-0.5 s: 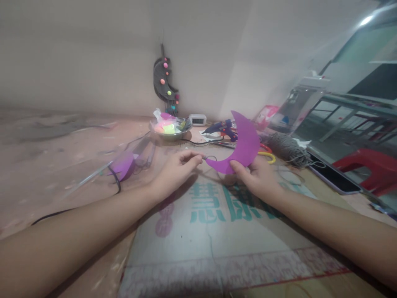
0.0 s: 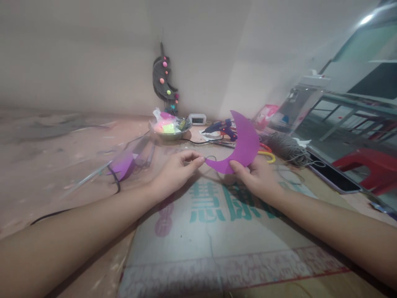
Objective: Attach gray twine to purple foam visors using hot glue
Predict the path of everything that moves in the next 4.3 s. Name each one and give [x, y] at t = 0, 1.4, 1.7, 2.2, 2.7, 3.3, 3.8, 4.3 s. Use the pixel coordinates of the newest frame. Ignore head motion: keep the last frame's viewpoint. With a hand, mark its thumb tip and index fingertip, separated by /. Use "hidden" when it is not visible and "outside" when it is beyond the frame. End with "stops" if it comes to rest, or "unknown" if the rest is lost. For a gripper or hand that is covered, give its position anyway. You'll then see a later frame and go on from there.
left hand: [205, 157]/[205, 163] [205, 156]/[204, 158] [207, 161]/[203, 163] [204, 158]/[205, 161] [202, 157]/[204, 154] [204, 160]/[205, 157] [206, 161]/[206, 157] [207, 161]/[205, 169]
right hand: [231, 161]/[230, 166] [231, 161]/[230, 166] [230, 162]/[228, 167] [230, 162]/[228, 167] [231, 160]/[231, 167] [231, 158]/[231, 165] [230, 155]/[234, 167] [224, 163]/[231, 178]

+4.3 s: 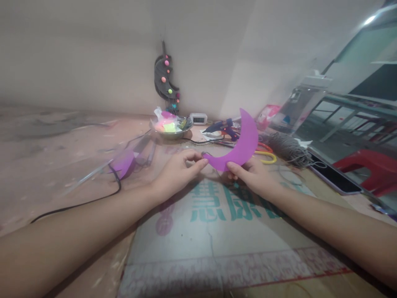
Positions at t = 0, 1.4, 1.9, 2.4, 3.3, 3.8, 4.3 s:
left hand: [209, 160]/[206, 168] [204, 154]/[205, 156] [204, 154]/[205, 160] [204, 154]/[203, 159] [202, 156]/[206, 154] [203, 158]/[205, 157] [204, 156]/[205, 159]
right hand: [226, 162]/[232, 177] [230, 163]/[233, 175] [229, 165]/[228, 174] [230, 163]/[229, 170] stops

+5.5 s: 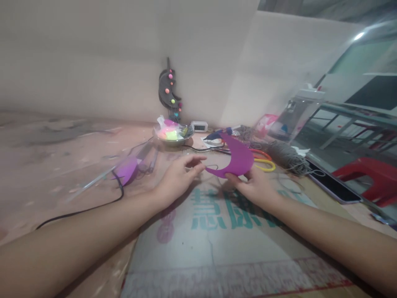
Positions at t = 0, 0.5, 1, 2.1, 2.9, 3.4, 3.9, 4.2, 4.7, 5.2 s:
purple foam crescent: [239, 161] [210, 210] [208, 206] [210, 206] [210, 211] stops
short gray twine piece: [212, 166] [212, 168] [213, 169] [219, 169] [219, 187] [220, 188] [219, 187] [219, 186] [219, 187] [219, 181]
blue hot glue gun: [221, 134] [221, 134] [221, 134] [221, 134] [221, 134] [218, 134] [249, 115] [259, 154] [250, 174] [244, 176]
left hand: [205, 165]/[206, 160] [217, 176]/[209, 190] [216, 176]/[208, 187] [214, 179]/[207, 186] [214, 182]/[207, 188] [214, 182]/[208, 189] [213, 180]/[208, 187] [213, 177]/[207, 189] [213, 179]/[207, 192] [210, 180]/[207, 191]
right hand: [227, 172]/[227, 168] [227, 187]/[222, 192] [228, 178]/[223, 170] [231, 167]/[235, 174] [245, 147]/[244, 137] [218, 143]/[220, 141] [238, 125]/[236, 130] [252, 160]/[243, 164] [242, 181]/[243, 181] [237, 182]/[243, 183]

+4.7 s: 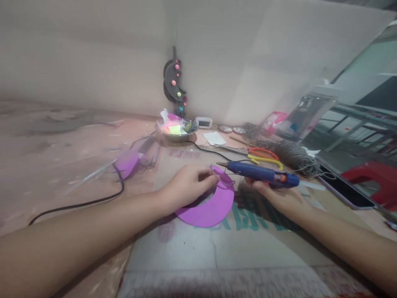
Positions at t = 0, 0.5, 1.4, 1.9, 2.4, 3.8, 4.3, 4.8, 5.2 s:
short gray twine piece: [225, 185] [224, 180] [224, 178] stops
blue hot glue gun: [261, 174] [255, 176] [254, 176] [254, 175] [254, 175] [258, 171] [255, 171] [297, 98] [235, 121]
right hand: [249, 180]/[250, 181] [245, 182]/[250, 183] [242, 184]/[250, 184] [242, 183]/[246, 185] [242, 182]/[246, 185] [249, 179]/[252, 190] [246, 176]/[250, 182] [281, 115]/[266, 119] [233, 126]/[235, 129]

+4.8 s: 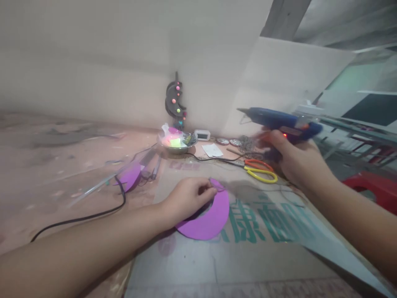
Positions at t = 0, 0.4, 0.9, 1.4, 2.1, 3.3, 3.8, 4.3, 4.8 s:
purple foam crescent: [213, 223] [213, 224] [214, 222] [212, 224] [214, 199] [214, 197] stops
short gray twine piece: [219, 187] [220, 188] [219, 188] [215, 182] [219, 177] [222, 181] [221, 181] [223, 180] [223, 178]
blue hot glue gun: [280, 122] [231, 135] [227, 144] stops
left hand: [217, 190]/[210, 201] [217, 189]/[211, 202] [217, 189]/[211, 201] [218, 190]/[213, 203] [217, 188]/[215, 169] [212, 189]/[208, 198] [211, 192]/[208, 202] stops
right hand: [269, 133]/[258, 135] [229, 140]/[231, 142] [238, 147]/[242, 145] [218, 194]/[221, 198] [219, 183]/[222, 189] [222, 186]/[219, 177] [225, 181]/[225, 184] [225, 179]/[226, 183] [234, 173]/[230, 161]

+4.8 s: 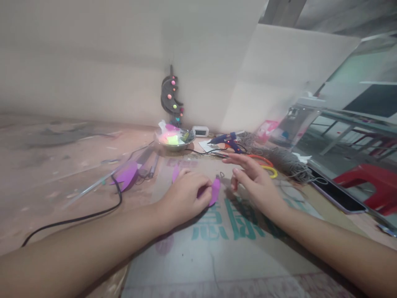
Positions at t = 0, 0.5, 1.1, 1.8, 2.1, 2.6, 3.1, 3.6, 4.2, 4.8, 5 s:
purple foam crescent: [215, 192] [216, 194] [211, 200] [206, 209] [207, 209] [211, 201] [212, 203] [213, 205] [212, 201] [209, 208] [209, 208]
left hand: [210, 189]/[208, 199] [214, 185]/[213, 194] [213, 181]/[214, 171] [212, 180]/[212, 179] [210, 177]/[214, 178] [216, 186]/[212, 192] [216, 188]/[212, 197] [217, 188]/[211, 199] [216, 186]/[215, 189] [213, 181]/[214, 177] [213, 181]/[214, 178]
right hand: [232, 169]/[228, 157] [229, 176]/[232, 160] [220, 186]/[223, 197] [218, 193]/[223, 202] [217, 192]/[223, 201] [222, 182]/[230, 189] [222, 185]/[218, 172] [222, 181]/[220, 176] [219, 187]/[223, 197] [219, 190]/[223, 200] [218, 190]/[222, 200]

